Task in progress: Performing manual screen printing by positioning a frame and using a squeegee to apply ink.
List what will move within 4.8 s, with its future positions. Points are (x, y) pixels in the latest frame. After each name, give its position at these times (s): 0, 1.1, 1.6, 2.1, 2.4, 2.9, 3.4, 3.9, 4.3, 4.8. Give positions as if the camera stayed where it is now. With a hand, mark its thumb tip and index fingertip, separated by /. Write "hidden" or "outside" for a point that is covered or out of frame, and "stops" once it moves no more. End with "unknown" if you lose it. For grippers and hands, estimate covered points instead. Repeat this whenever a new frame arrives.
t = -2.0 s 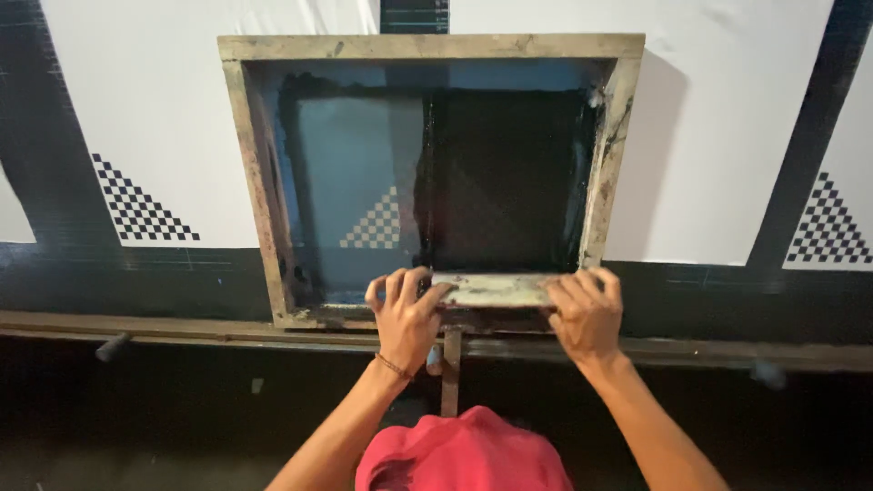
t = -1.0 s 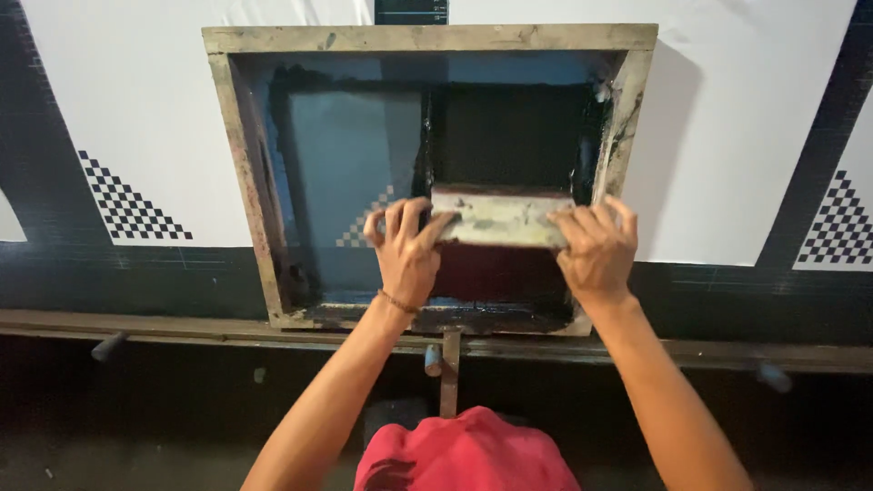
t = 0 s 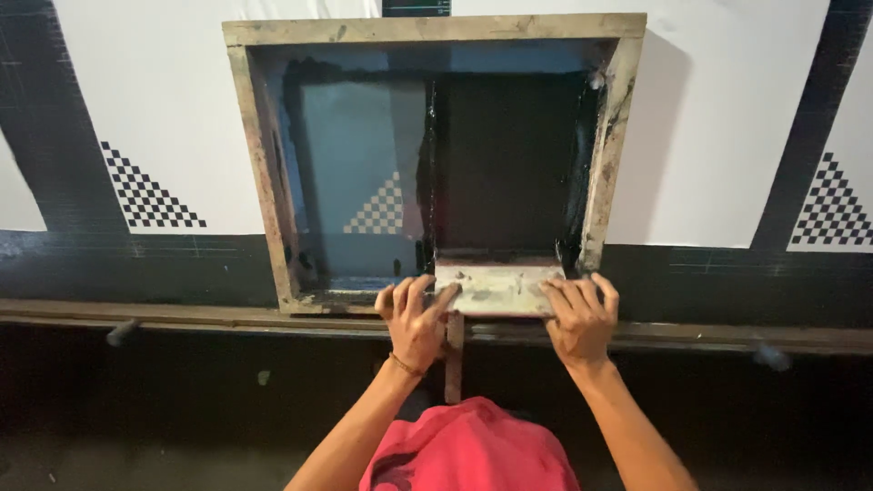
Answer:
ink-stained metal squeegee: (499, 288) (496, 311) (496, 311) (496, 310) (495, 312) (497, 309) (494, 310) (488, 313) (491, 304) (493, 307)
left hand: (441, 297)/(459, 291) (336, 283)/(323, 255) (291, 249)/(257, 227) (286, 251)/(261, 228) (282, 253)/(257, 232) (288, 250)/(263, 227) stops
right hand: (567, 304)/(546, 289) (578, 274)/(578, 266) (593, 279)/(602, 268) (613, 272)/(604, 259) (607, 267)/(603, 255) (618, 272)/(610, 268) (620, 278)/(616, 276) (620, 277)/(597, 264) (617, 270)/(600, 252) (599, 268)/(587, 257)

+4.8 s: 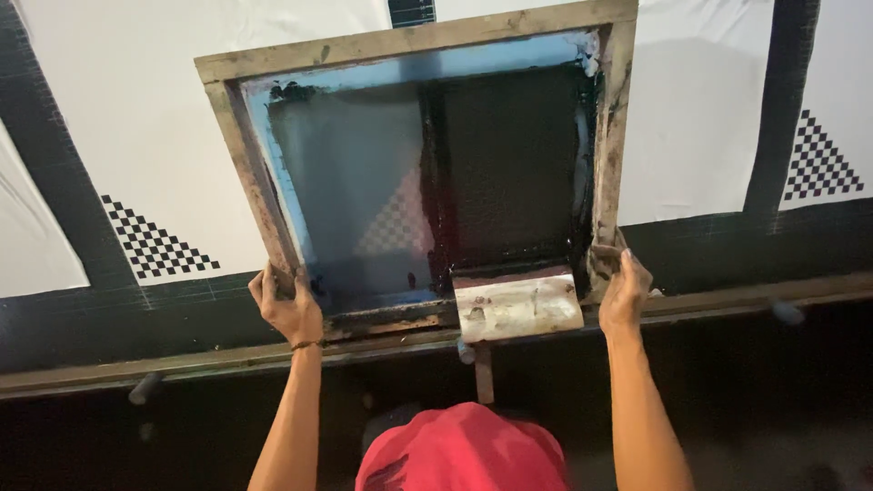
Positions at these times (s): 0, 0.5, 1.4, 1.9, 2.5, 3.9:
left hand: (299, 275)/(269, 261) (295, 272)/(260, 255) (497, 287)/(494, 257) (485, 267)/(473, 252) (335, 289)/(310, 277) (297, 281)/(265, 268)
right hand: (614, 251)/(601, 242) (606, 250)/(597, 249) (499, 283)/(507, 264) (541, 268)/(559, 238) (596, 234)/(613, 221) (598, 239)/(612, 225)

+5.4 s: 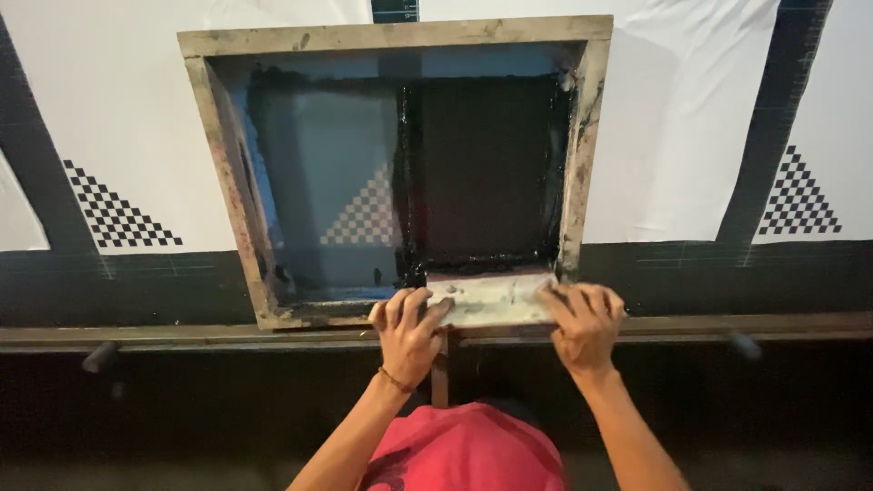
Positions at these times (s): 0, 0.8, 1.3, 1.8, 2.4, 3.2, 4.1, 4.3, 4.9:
ink-stained metal squeegee: (490, 299) (480, 299) (467, 304) (496, 155) (493, 251) (489, 147) (486, 278) (486, 209) (486, 148)
left hand: (442, 325)/(447, 309) (418, 313)/(431, 306) (419, 330)/(422, 317) (433, 164)/(439, 161) (423, 270)/(443, 258) (419, 153)/(426, 155) (418, 296)/(430, 286) (416, 227)/(426, 219) (405, 144)/(416, 149)
right hand: (566, 312)/(546, 296) (550, 320)/(532, 300) (540, 317)/(521, 305) (568, 149)/(558, 157) (561, 263)/(547, 249) (550, 134)/(553, 145) (552, 288)/(546, 276) (555, 204)/(557, 213) (551, 135)/(557, 148)

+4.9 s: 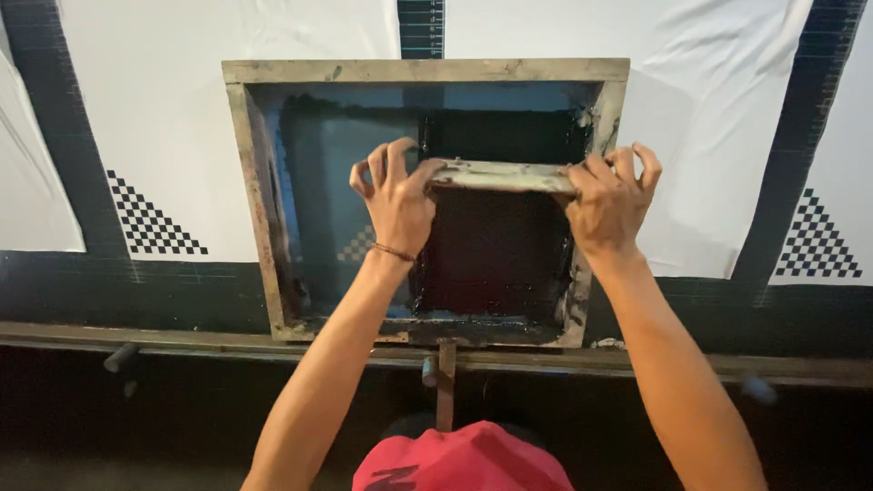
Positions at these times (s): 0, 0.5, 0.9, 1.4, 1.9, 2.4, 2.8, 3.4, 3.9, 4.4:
ink-stained metal squeegee: (502, 176) (507, 138) (497, 192) (499, 152) (495, 235) (490, 293) (490, 303) (487, 337) stops
left hand: (424, 169)/(434, 174) (432, 143)/(435, 140) (431, 193)/(437, 197) (428, 154)/(439, 159) (428, 250)/(442, 242) (423, 302)/(443, 293) (434, 312)/(443, 306) (446, 365)/(444, 340) (311, 298)/(281, 279) (286, 294)/(263, 278)
right hand: (566, 166)/(571, 180) (574, 126)/(570, 137) (560, 184)/(560, 194) (556, 137)/(566, 151) (558, 229)/(553, 236) (559, 292)/(544, 291) (552, 299)/(543, 303) (533, 364)/(535, 337) (565, 297)/(570, 292) (588, 299)/(578, 289)

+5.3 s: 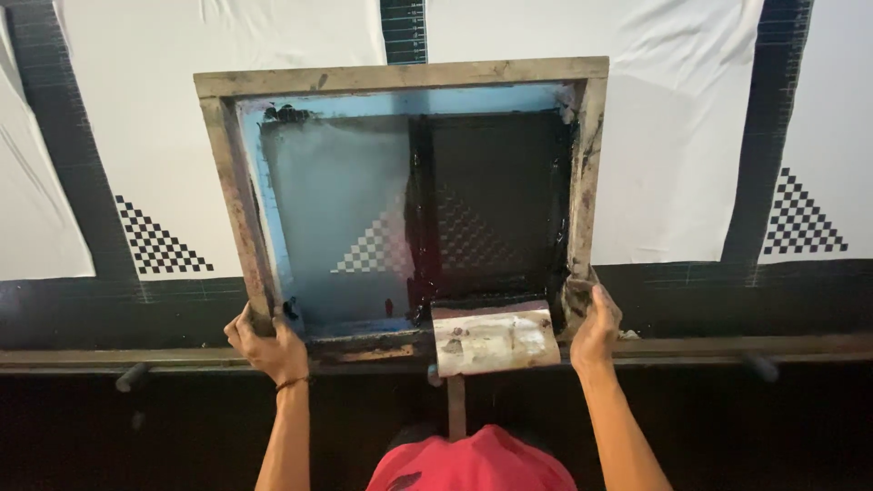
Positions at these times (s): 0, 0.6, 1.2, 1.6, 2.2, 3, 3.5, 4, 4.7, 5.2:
wooden screen printing frame: (412, 214) (415, 209) (420, 203) (423, 200) stops
left hand: (279, 315)/(254, 304) (285, 309)/(260, 302) (286, 307)/(264, 296) (288, 306)/(266, 295) (284, 306)/(263, 298) (290, 303)/(265, 296) (292, 300)/(268, 291) (282, 304)/(260, 296) stops
right hand: (599, 289)/(581, 280) (602, 290)/(594, 281) (601, 287)/(582, 278) (614, 292)/(584, 287) (611, 290)/(585, 283) (603, 285)/(595, 278) (611, 297)/(622, 281) (587, 288)/(596, 273) (593, 272)/(582, 282) (596, 264)/(584, 260)

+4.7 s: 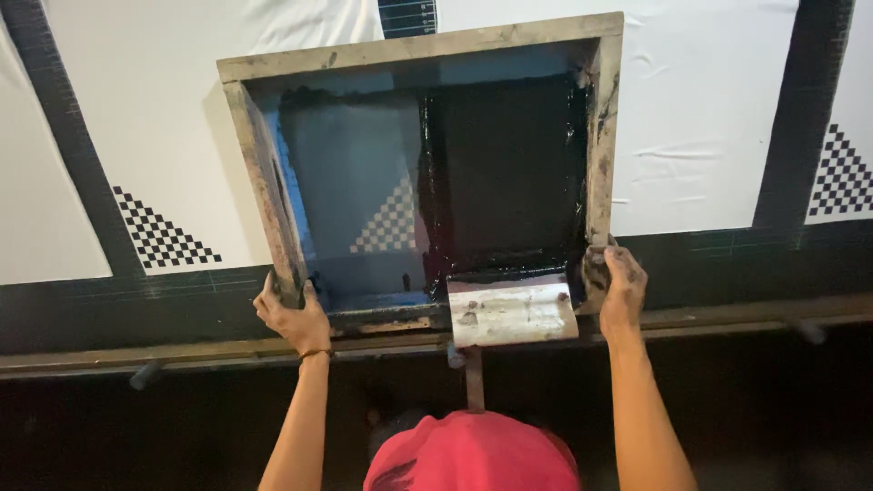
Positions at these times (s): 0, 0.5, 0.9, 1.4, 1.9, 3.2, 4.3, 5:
left hand: (306, 287)/(272, 276) (301, 287)/(276, 277) (301, 290)/(275, 280) (304, 294)/(277, 281) (304, 280)/(280, 273) (303, 279)/(281, 273) (332, 289)/(286, 303) (306, 284)/(282, 278)
right hand: (606, 247)/(595, 257) (610, 238)/(597, 234) (600, 245)/(599, 230) (613, 241)/(593, 247) (632, 243)/(607, 230) (622, 249)/(612, 241) (590, 267)/(604, 249) (619, 247)/(602, 235)

